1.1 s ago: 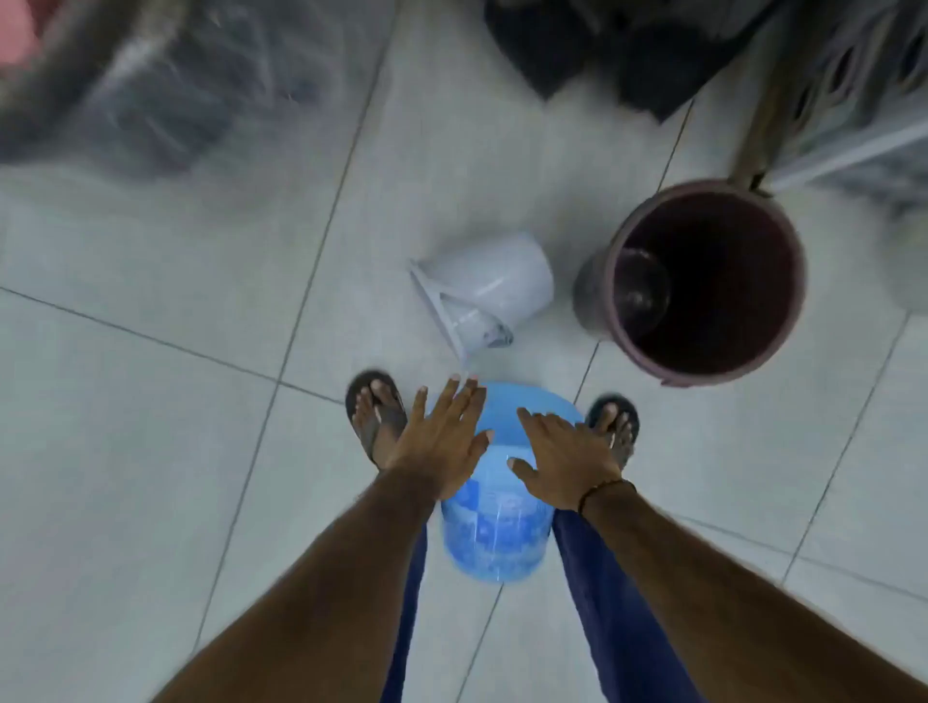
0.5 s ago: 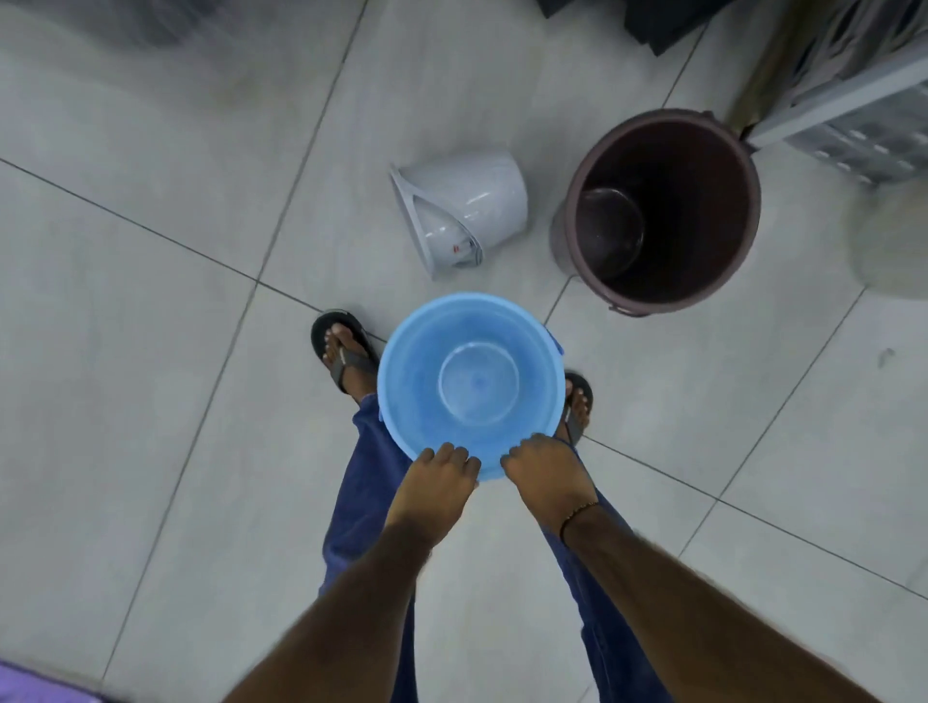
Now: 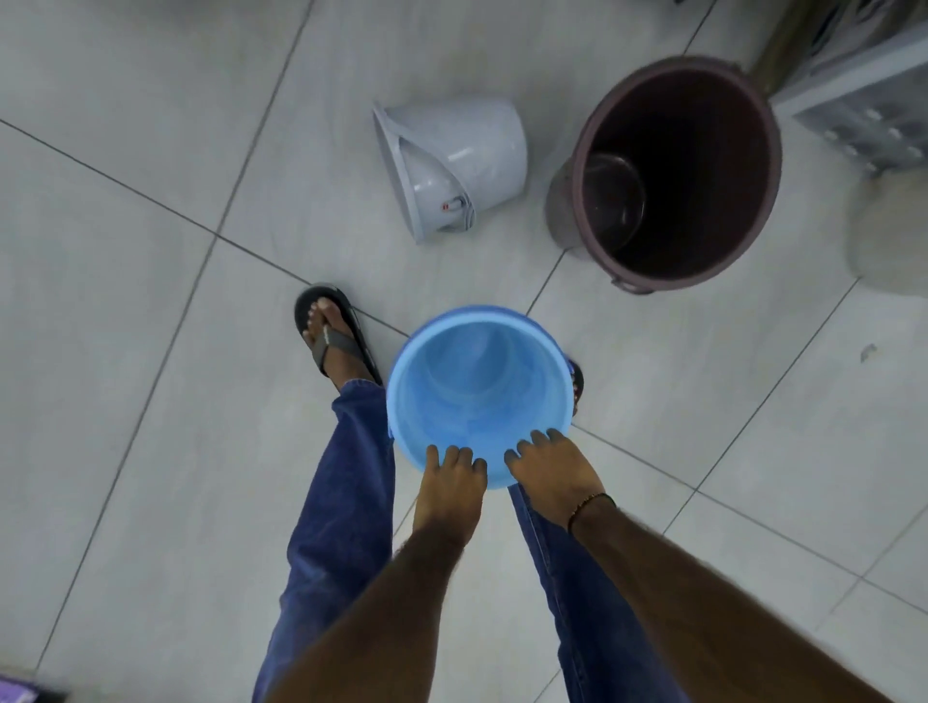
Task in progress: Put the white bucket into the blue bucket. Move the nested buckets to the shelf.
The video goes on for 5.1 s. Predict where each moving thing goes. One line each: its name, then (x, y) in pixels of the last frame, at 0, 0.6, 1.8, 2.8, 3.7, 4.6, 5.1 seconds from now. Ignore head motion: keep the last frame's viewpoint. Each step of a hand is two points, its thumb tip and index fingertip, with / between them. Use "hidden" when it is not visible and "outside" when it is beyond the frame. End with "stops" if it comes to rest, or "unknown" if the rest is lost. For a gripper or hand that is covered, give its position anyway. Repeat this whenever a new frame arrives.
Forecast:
blue plastic bucket: (480, 394) (484, 380) (484, 380) (484, 380) (469, 404) (710, 201) (635, 234)
small white bucket: (452, 165) (452, 165) (440, 184) (491, 416) (478, 398) (733, 190) (654, 225)
left hand: (469, 478)/(470, 463) (409, 216)/(394, 205) (379, 265)/(397, 251) (456, 536)/(465, 522) (390, 415)/(354, 411) (716, 125)/(664, 110) (627, 204)/(573, 197)
right hand: (532, 465)/(518, 449) (404, 174)/(376, 138) (474, 228)/(469, 243) (550, 501)/(540, 503) (551, 398)/(569, 387) (869, 195)/(877, 198) (767, 228)/(778, 243)

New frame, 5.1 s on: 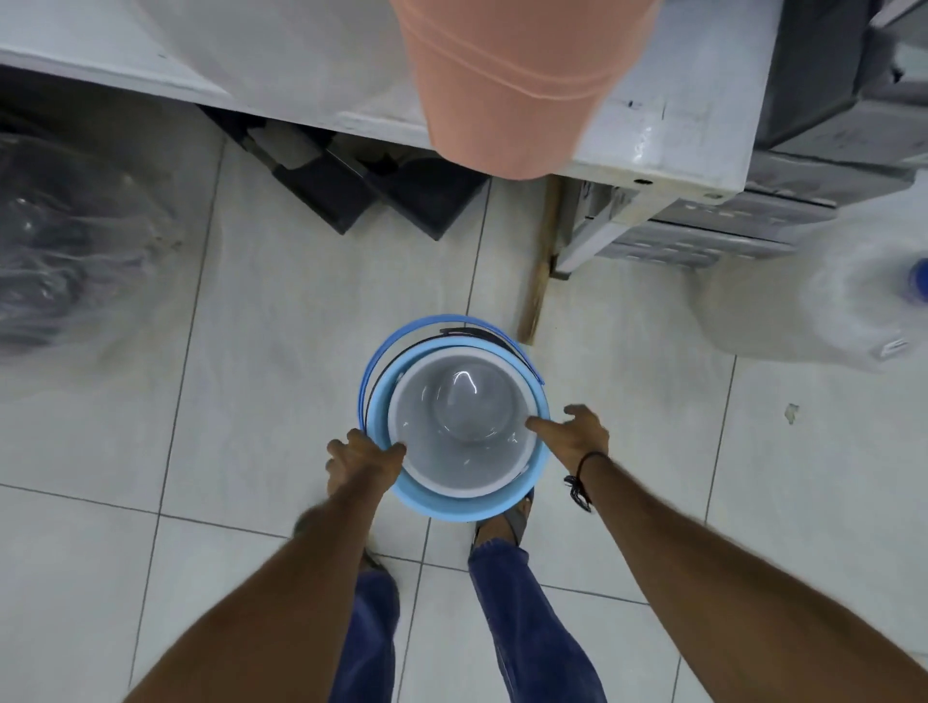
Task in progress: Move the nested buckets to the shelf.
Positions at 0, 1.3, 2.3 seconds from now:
blue plastic bucket: (457, 428) (67, 366) hidden
small white bucket: (463, 422) outside hidden
dark brown bucket: (458, 413) outside hidden
left hand: (402, 440)/(364, 443) outside unknown
right hand: (528, 419)/(564, 410) outside unknown

